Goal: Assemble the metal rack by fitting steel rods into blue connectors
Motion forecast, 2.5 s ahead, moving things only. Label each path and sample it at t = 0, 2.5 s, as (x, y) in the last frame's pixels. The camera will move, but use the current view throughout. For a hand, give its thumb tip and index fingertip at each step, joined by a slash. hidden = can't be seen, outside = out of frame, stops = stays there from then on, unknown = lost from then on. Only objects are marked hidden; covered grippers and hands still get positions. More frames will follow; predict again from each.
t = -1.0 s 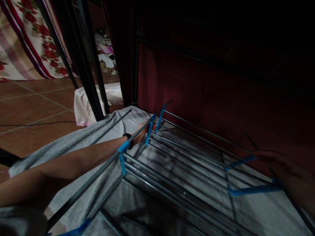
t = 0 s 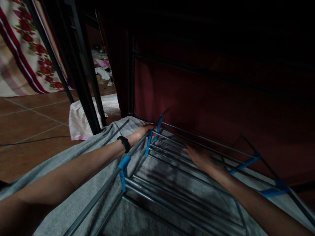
steel rod rack with blue connectors: (190, 174) (188, 164)
left hand: (155, 129)/(156, 131) (168, 114)/(166, 119)
right hand: (185, 150)/(183, 147) (181, 129)/(178, 127)

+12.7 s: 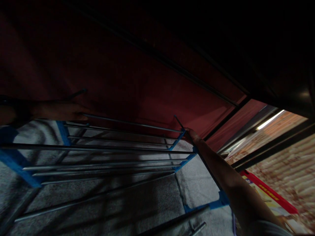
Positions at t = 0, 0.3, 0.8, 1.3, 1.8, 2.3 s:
steel rod rack with blue connectors: (113, 164) (117, 169) (122, 169) (124, 168) stops
left hand: (92, 118)/(95, 117) (145, 128)/(149, 121) (168, 135)/(170, 137) (172, 132)/(172, 134) stops

